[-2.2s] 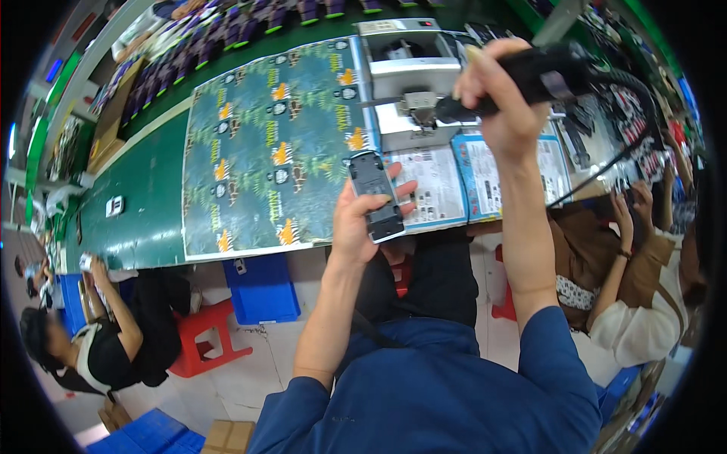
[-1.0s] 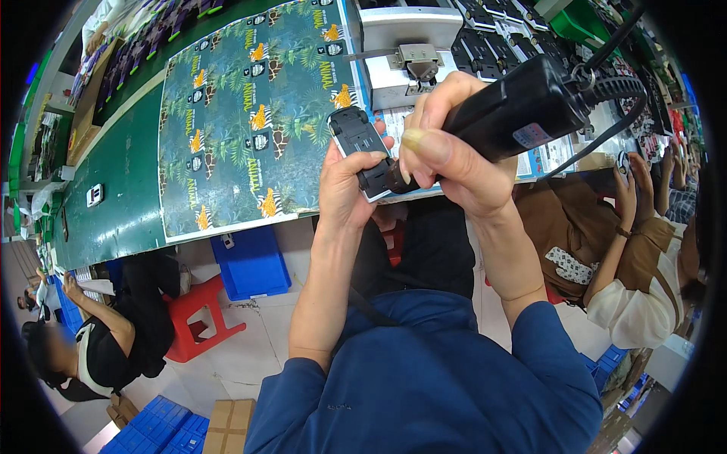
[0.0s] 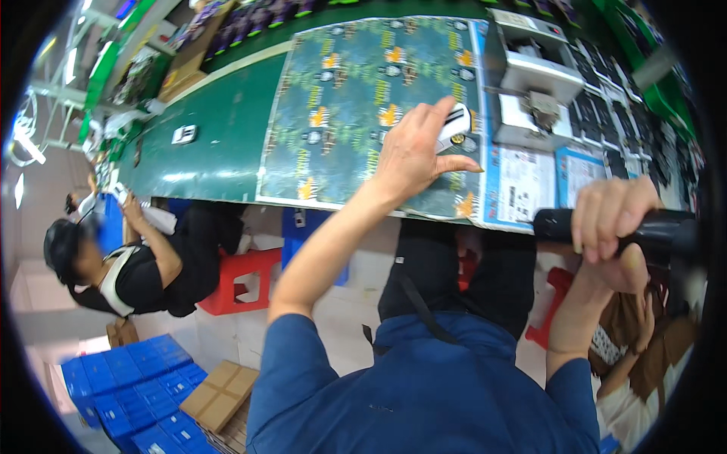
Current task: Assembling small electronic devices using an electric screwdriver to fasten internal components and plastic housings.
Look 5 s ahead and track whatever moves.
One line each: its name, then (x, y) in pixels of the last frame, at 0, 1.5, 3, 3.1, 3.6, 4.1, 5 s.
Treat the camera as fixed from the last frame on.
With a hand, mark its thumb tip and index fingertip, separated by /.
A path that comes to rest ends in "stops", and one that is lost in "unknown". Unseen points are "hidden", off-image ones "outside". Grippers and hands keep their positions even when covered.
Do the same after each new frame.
black electric screwdriver: (619, 230) (679, 327) (604, 86) (588, 80) (626, 145) (598, 138) (638, 118)
white toy car with black underside: (450, 125) (188, 134) stops
white toy car with black underside: hidden (640, 203) (517, 188) (517, 188) (519, 188) (519, 192) (499, 179)
left hand: (473, 163)/(452, 102) (613, 199)/(597, 176) (494, 172)/(499, 165) (494, 172)/(499, 166) (504, 179)/(505, 164) (509, 188)/(506, 173) (487, 188)/(481, 148)
right hand: (625, 268)/(628, 224) (650, 366)/(670, 328) (557, 55)/(570, 72) (548, 37)/(561, 70) (592, 117)/(580, 118) (520, 133)/(543, 134) (599, 68)/(609, 81)

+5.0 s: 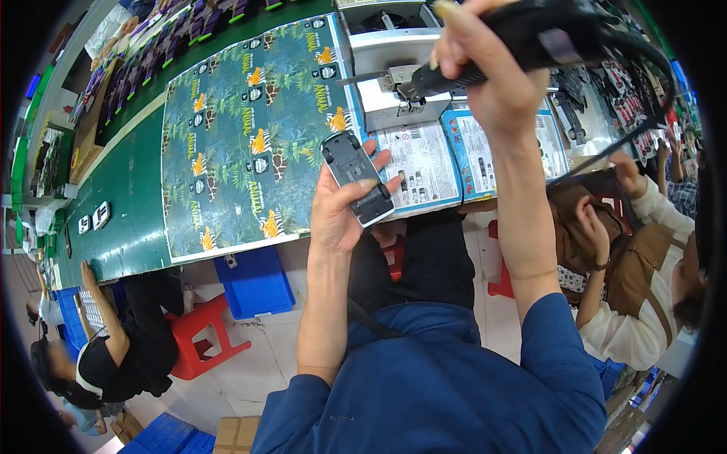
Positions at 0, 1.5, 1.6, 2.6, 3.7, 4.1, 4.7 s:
black electric screwdriver: (511, 48) (471, 138) (470, 134) (516, 196) (626, 233) (578, 127) (552, 134)
white toy car with black underside: (358, 178) (356, 168) (356, 166) (104, 209) stops
white toy car with black underside: hidden hidden hidden hidden (492, 166) (375, 186) (354, 189)
left hand: (369, 182)/(355, 142) (361, 166)/(355, 132) (360, 164)/(355, 131) (230, 212)/(189, 175) (501, 158)/(485, 129) (371, 162)/(373, 153) (355, 168)/(358, 158)
right hand: (440, 9)/(460, 19) (381, 184)/(408, 165) (382, 181)/(408, 163) (541, 226)/(527, 182) (626, 249)/(620, 215) (561, 114)/(557, 105) (559, 135)/(547, 117)

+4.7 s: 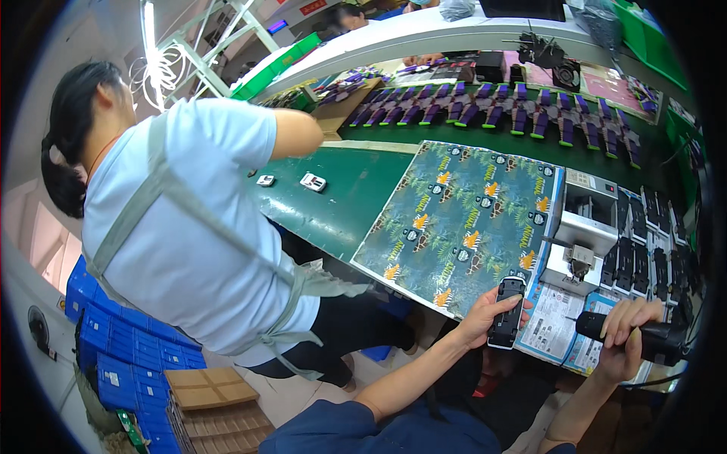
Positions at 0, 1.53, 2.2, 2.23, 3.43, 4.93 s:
black electric screwdriver: (630, 335) (599, 310) (593, 326) (589, 325) (578, 332) hidden
white toy car with black underside: (507, 312) (293, 363) (415, 368) (414, 367) (419, 379) (251, 385)
left hand: (517, 299)/(522, 293) (288, 348)/(295, 341) (418, 353)/(425, 347) (417, 354)/(425, 347) (426, 365)/(432, 358) (237, 375)/(242, 369)
right hand: (633, 336)/(636, 322) (625, 292)/(622, 288) (611, 304)/(610, 305) (608, 304)/(606, 305) (607, 305)/(602, 307) unknown

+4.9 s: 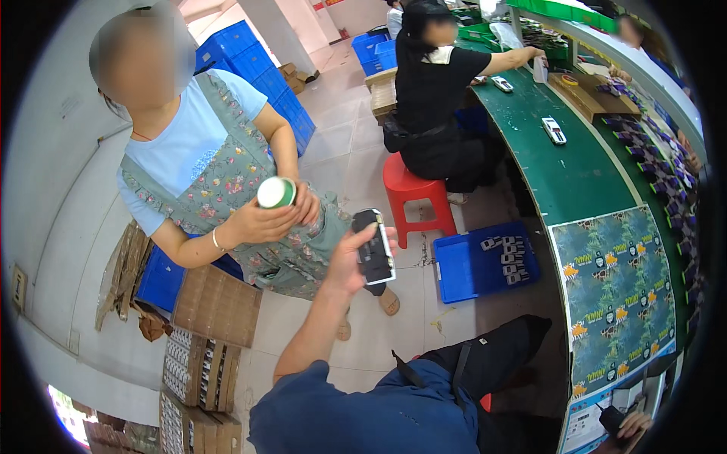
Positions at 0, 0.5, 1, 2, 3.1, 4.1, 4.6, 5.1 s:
black electric screwdriver: hidden hidden (615, 439) (611, 446) outside hidden hidden hidden
white toy car with black underside: (373, 246) (363, 240) (375, 250) (399, 221) (490, 265) (505, 237) (579, 367) (587, 365)
left hand: (370, 227)/(378, 223) (367, 222)/(375, 220) (377, 230)/(388, 220) (400, 202)/(416, 191) (503, 249)/(511, 245) (513, 219)/(526, 220) (594, 361)/(599, 357) (600, 360)/(601, 359)

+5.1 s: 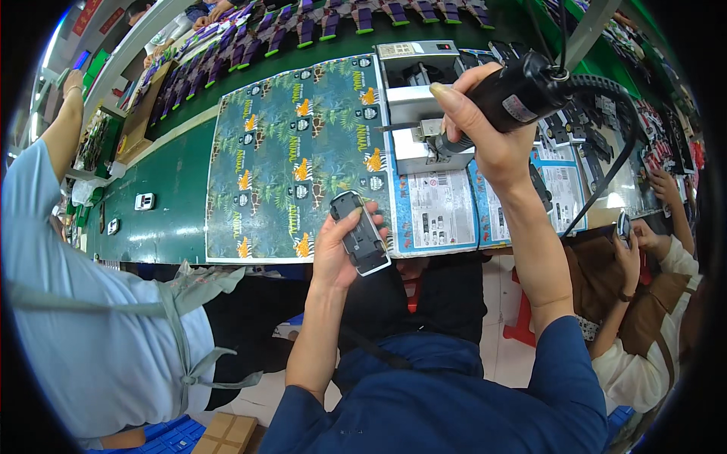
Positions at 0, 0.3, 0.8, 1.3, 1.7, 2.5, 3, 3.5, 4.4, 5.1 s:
black electric screwdriver: (502, 102) (495, 123) (473, 108) (501, 147) (463, 211) (437, 215) (444, 219) (518, 146) (454, 238) (452, 228)
white toy car with black underside: (360, 233) (327, 190) (314, 218) (382, 238) (389, 247) (390, 250) (390, 250) (382, 232) (376, 223) (377, 223)
left hand: (357, 215)/(362, 206) (316, 166)/(320, 158) (301, 200)/(308, 185) (387, 222)/(386, 205) (398, 227)/(398, 213) (404, 234)/(405, 220) (404, 234)/(406, 219) (392, 240)/(386, 195) (387, 232)/(371, 187) (386, 223)/(388, 184)
right hand: (441, 99)/(452, 103) (441, 119)/(460, 116) (417, 108)/(436, 114) (458, 125)/(461, 132) (408, 208)/(422, 193) (375, 226)/(401, 213) (384, 226)/(406, 210) (501, 151)/(505, 140) (404, 248)/(408, 228) (373, 267)/(398, 245)

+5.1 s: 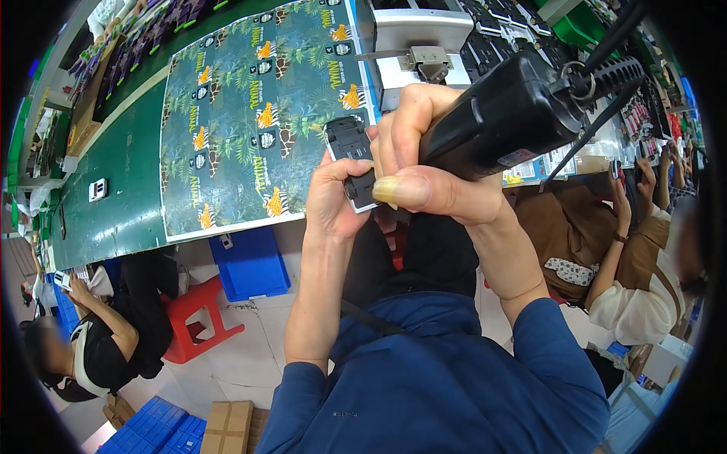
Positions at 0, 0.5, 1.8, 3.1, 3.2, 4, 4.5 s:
black electric screwdriver: (488, 127) (577, 162) (590, 148) (646, 193) (645, 184) (465, 59) (457, 60)
white toy car with black underside: (354, 162) (296, 113) hidden (124, 176) stops
white toy car with black underside: hidden hidden hidden (512, 147) (499, 150) (382, 162) (388, 164)
left hand: (366, 160)/(362, 118) (314, 142)/(296, 96) (155, 166)/(139, 167) (505, 142)/(485, 120) (498, 147)/(482, 125) (385, 142)/(386, 135) (395, 142)/(394, 131)
right hand: (383, 193)/(410, 162) (576, 177)/(558, 146) (573, 121)/(568, 141) (639, 172)/(631, 168) (641, 169)/(634, 163) outside/(449, 9) outside/(436, 2)

